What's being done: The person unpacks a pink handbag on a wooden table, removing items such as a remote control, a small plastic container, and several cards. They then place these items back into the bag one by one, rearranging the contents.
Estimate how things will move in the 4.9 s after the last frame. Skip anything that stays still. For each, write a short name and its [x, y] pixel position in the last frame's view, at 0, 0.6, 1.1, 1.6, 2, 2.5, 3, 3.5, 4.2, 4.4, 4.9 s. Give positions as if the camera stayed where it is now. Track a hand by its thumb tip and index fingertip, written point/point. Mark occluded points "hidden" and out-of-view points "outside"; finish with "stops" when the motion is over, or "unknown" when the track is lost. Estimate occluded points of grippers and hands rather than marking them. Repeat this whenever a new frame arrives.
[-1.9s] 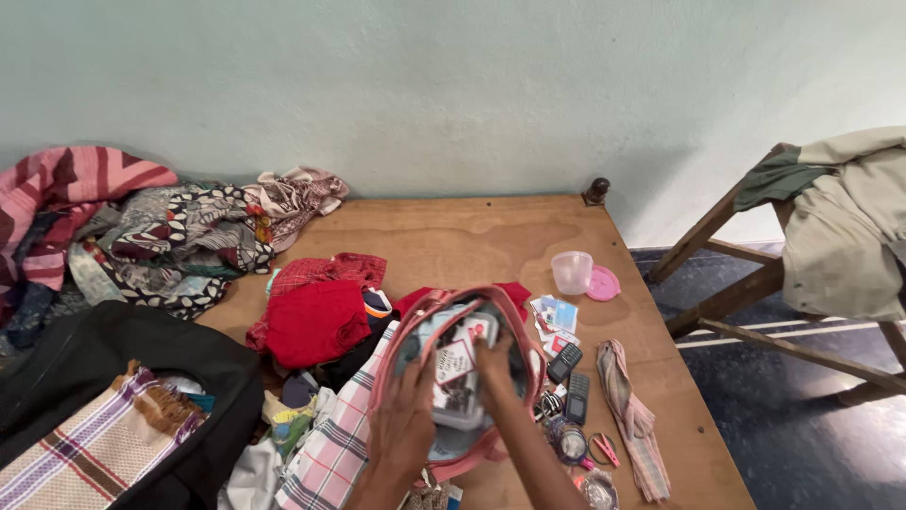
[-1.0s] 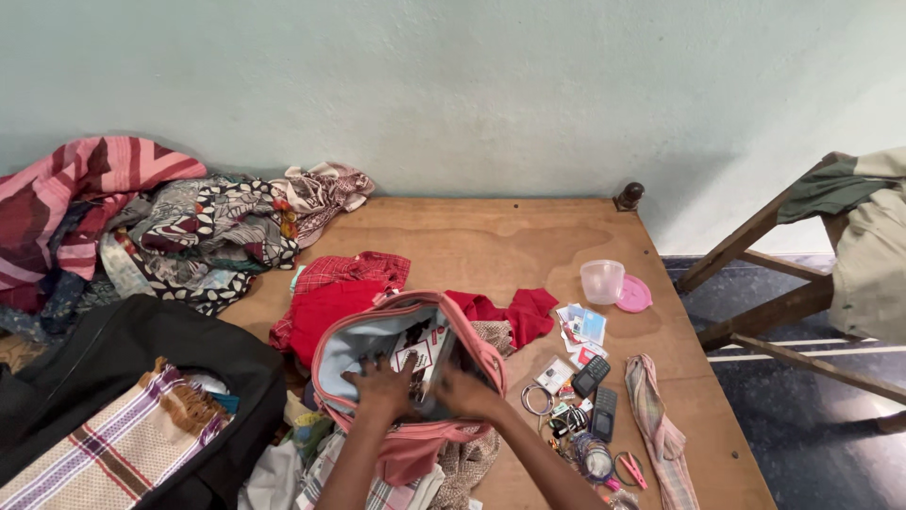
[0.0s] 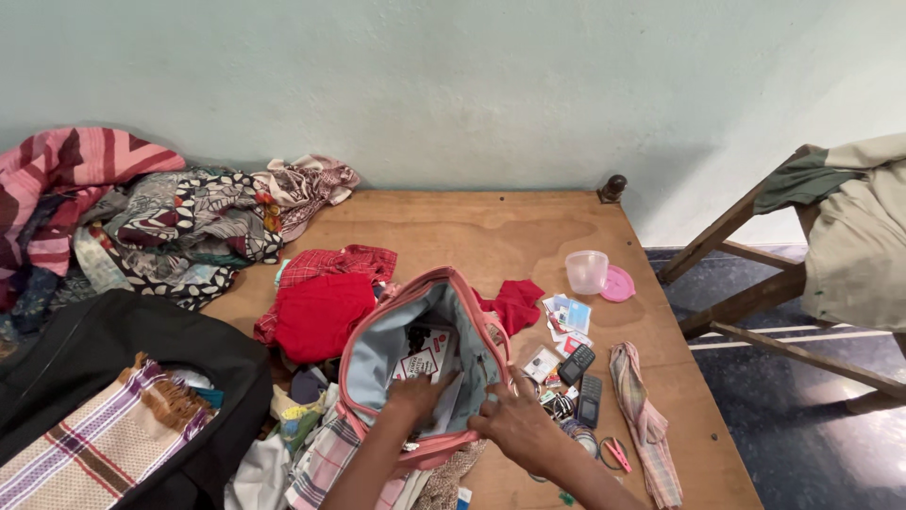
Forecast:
pink handbag: [425, 371] [446, 355] [512, 410] [524, 415] [529, 417] [530, 419] [493, 414] [517, 413] stops
plastic box with printed lid: [423, 363] [525, 414] [525, 414] [525, 414] [525, 414] [525, 414] [525, 414] [525, 414] [515, 403] [503, 395] [497, 405]
left hand: [431, 399]/[457, 366] [387, 370]/[388, 331] [444, 430]/[445, 391] [461, 477]/[443, 445] [429, 460]/[427, 442] [479, 403]/[473, 396] [441, 425]/[426, 410] [511, 430]/[516, 392] [536, 420]/[541, 404] [518, 438]/[529, 403] [516, 449]/[522, 407]
right hand: [487, 432]/[481, 427] [519, 370]/[508, 364] [582, 450]/[573, 428] [577, 420]/[608, 401] [578, 437]/[579, 437] [567, 445]/[573, 441] [543, 437]/[544, 431] [550, 427]/[569, 409] [567, 430]/[588, 415] [570, 439]/[577, 415] [587, 444]/[585, 414]

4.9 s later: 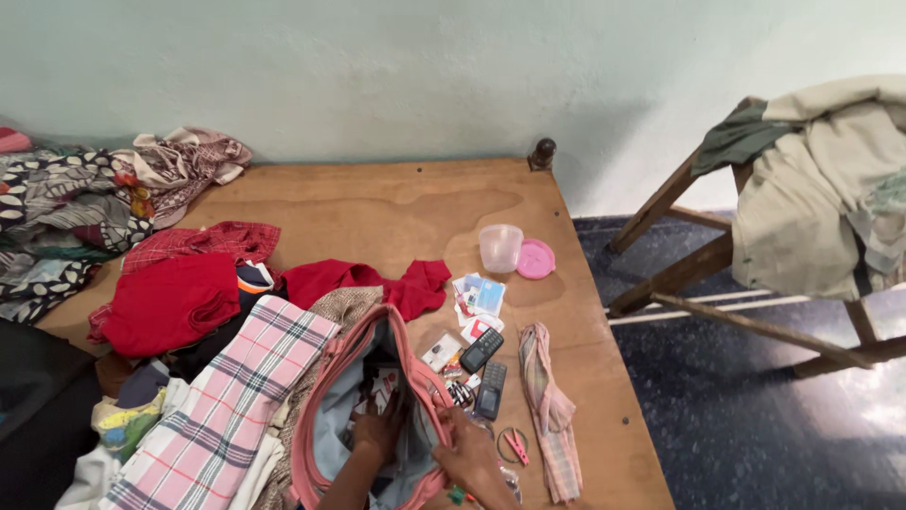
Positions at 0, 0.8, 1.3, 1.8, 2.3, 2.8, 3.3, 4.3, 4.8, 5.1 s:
pink handbag: [372, 418] [356, 410] [378, 413] [370, 435] stops
plastic box with printed lid: [378, 404] [359, 429] [385, 400] [374, 443] stops
shiny clear round container: [491, 509] [491, 509] [491, 509] [491, 509] [491, 509] outside [511, 496] [375, 400] [372, 391] [366, 393]
left hand: [393, 452]/[407, 405] [391, 426]/[396, 391] [396, 417]/[393, 414] [481, 493]/[484, 476] outside/[442, 490] outside/[444, 499] outside/[496, 488] [365, 398]/[369, 399] [364, 393]/[375, 383] [361, 407]/[359, 405]
right hand: [441, 451]/[446, 415] [433, 397]/[433, 396] [430, 392]/[445, 389] [503, 434]/[510, 443] [524, 503]/[528, 500] outside/[519, 489] [513, 501]/[524, 487] [386, 408]/[402, 391] [382, 399]/[381, 379] [376, 397]/[377, 374]

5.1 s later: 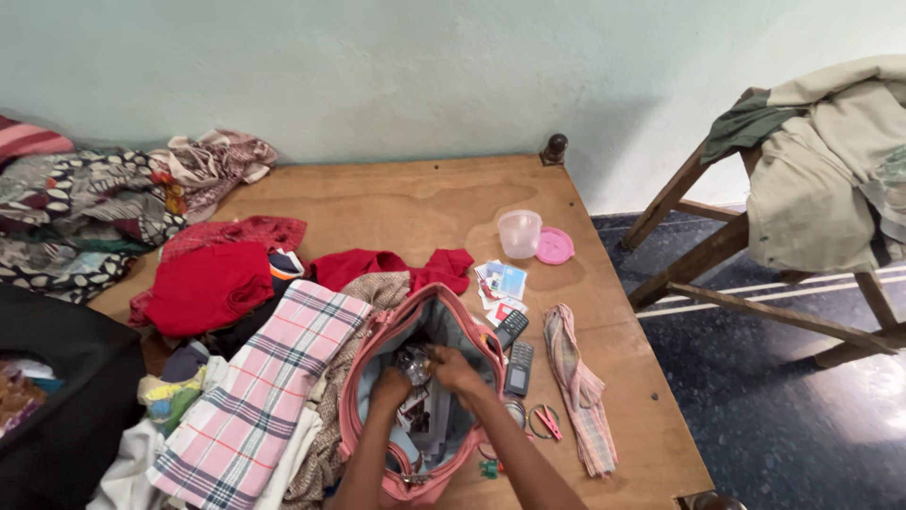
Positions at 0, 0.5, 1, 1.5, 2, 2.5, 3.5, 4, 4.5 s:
pink clothespin: [548, 424] [548, 424] [548, 424] [548, 424] [547, 416] [569, 442] [576, 451] stops
small orange clip: [511, 458] [511, 458] [508, 457] [505, 456] [507, 457] [507, 457] [518, 455] [524, 455] [532, 466]
left hand: [408, 378]/[404, 378] [511, 344]/[513, 330] [525, 457]/[522, 436] [518, 470]/[521, 459] [523, 473]/[524, 462] [514, 491]/[509, 467] [477, 480]/[476, 456] [462, 492]/[461, 477] [523, 492]/[517, 474]
right hand: [424, 365]/[423, 345] [541, 338]/[529, 322] [564, 435]/[559, 425] [557, 459]/[553, 430] [554, 436]/[553, 435] [571, 456]/[575, 450] [507, 466]/[502, 446] [509, 476]/[504, 454] [531, 465]/[523, 444]

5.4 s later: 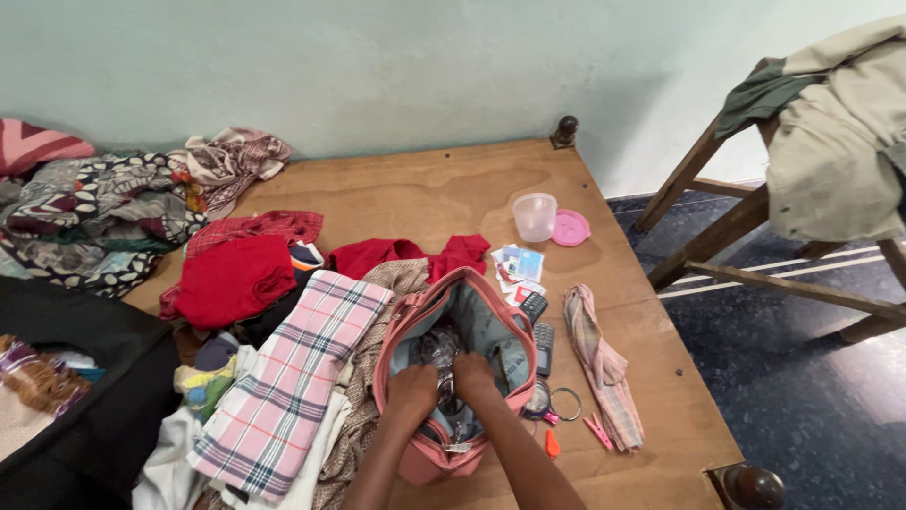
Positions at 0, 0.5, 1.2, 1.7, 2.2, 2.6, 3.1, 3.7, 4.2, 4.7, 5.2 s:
pink handbag: [453, 374] [453, 374] [453, 374] [453, 374] [453, 374] [453, 374] [468, 371] [467, 378] [468, 406] stops
thin metal bangle: [449, 385] [448, 360] [433, 381] [433, 381] [433, 381] hidden hidden hidden hidden hidden hidden
left hand: [428, 382]/[428, 384] [447, 361]/[445, 359] [564, 426]/[564, 418] [551, 435]/[554, 420] [587, 407]/[596, 390] [534, 371]/[536, 365] [434, 351]/[437, 339] [419, 393]/[416, 379] [491, 398]/[477, 383] [539, 417]/[539, 404] [541, 418]/[539, 400]
right hand: [462, 375]/[462, 369] [453, 340]/[456, 342] [594, 405]/[591, 401] [579, 429]/[576, 418] [569, 426]/[568, 399] [590, 342]/[590, 342] [444, 389]/[446, 381] [487, 389]/[503, 393] [518, 366]/[512, 361] [543, 349]/[545, 352] [544, 370]/[547, 367]

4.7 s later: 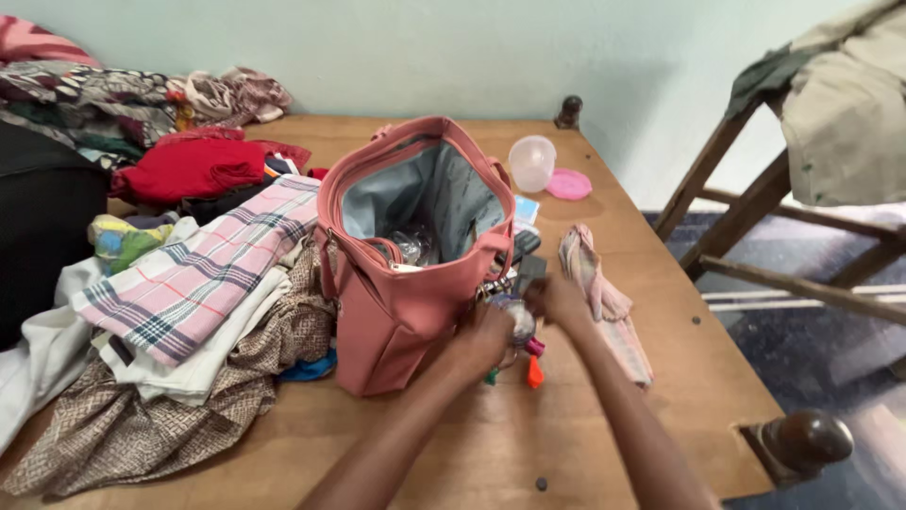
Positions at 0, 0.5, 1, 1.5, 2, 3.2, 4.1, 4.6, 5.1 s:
purple bangle: [510, 309] [507, 323] [557, 203] hidden hidden hidden hidden hidden hidden
dark teal bangle: hidden hidden [509, 345] [509, 345] [509, 345] [509, 345] [514, 336] [551, 297] [489, 195]
left hand: [510, 345]/[512, 332] [514, 366]/[513, 340] [553, 222]/[558, 214] [393, 253]/[393, 249] [380, 260]/[380, 255] [563, 236]/[561, 234] [498, 342]/[503, 339] [544, 308]/[540, 293] [477, 193]/[469, 176]
right hand: [524, 290]/[527, 299] [524, 317]/[528, 317] [582, 208]/[582, 210] [425, 241]/[424, 235] [416, 273]/[419, 264] [557, 218]/[570, 217] [532, 336]/[538, 331] [563, 299]/[566, 296] [513, 191]/[523, 182]

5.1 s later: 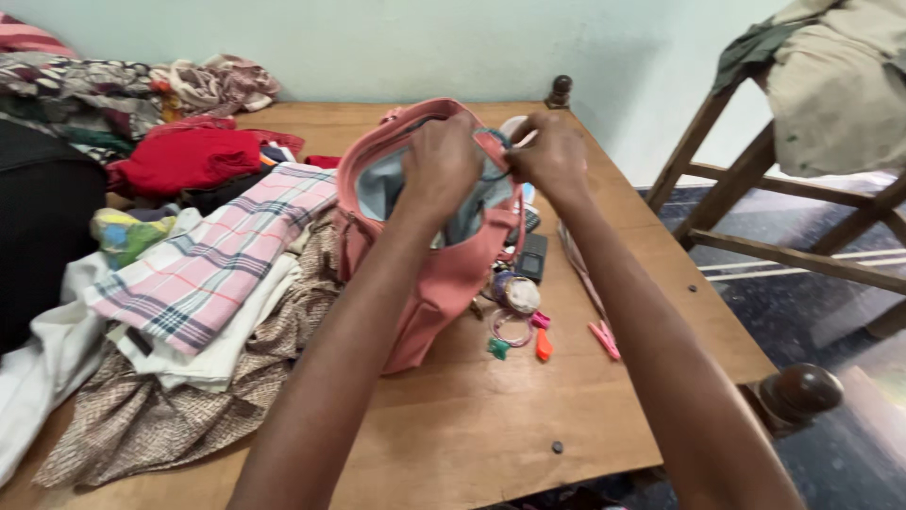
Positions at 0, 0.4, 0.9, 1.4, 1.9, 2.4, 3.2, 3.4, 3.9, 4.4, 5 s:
pink handbag: [425, 234] [416, 237] [407, 238] [411, 235] [415, 238] [414, 240] [414, 238] [410, 240] [413, 241] [413, 243] [406, 238]
left hand: [475, 153]/[465, 136] [407, 226]/[384, 217] [394, 234]/[382, 221] [398, 239]/[387, 225] [403, 244]/[391, 231] [403, 245]/[391, 233] [404, 245]/[390, 232] [403, 245]/[391, 233] [405, 246]/[393, 234] [406, 243]/[394, 231] [391, 217]/[368, 217]
right hand: [509, 150]/[519, 141] [430, 191]/[435, 191] [404, 233]/[407, 229] [405, 237]/[413, 227] [407, 245]/[416, 229] [408, 253]/[409, 228] [405, 247]/[407, 228] [408, 248]/[408, 229] [412, 244]/[411, 226] [412, 224]/[421, 213] [464, 196]/[465, 190]

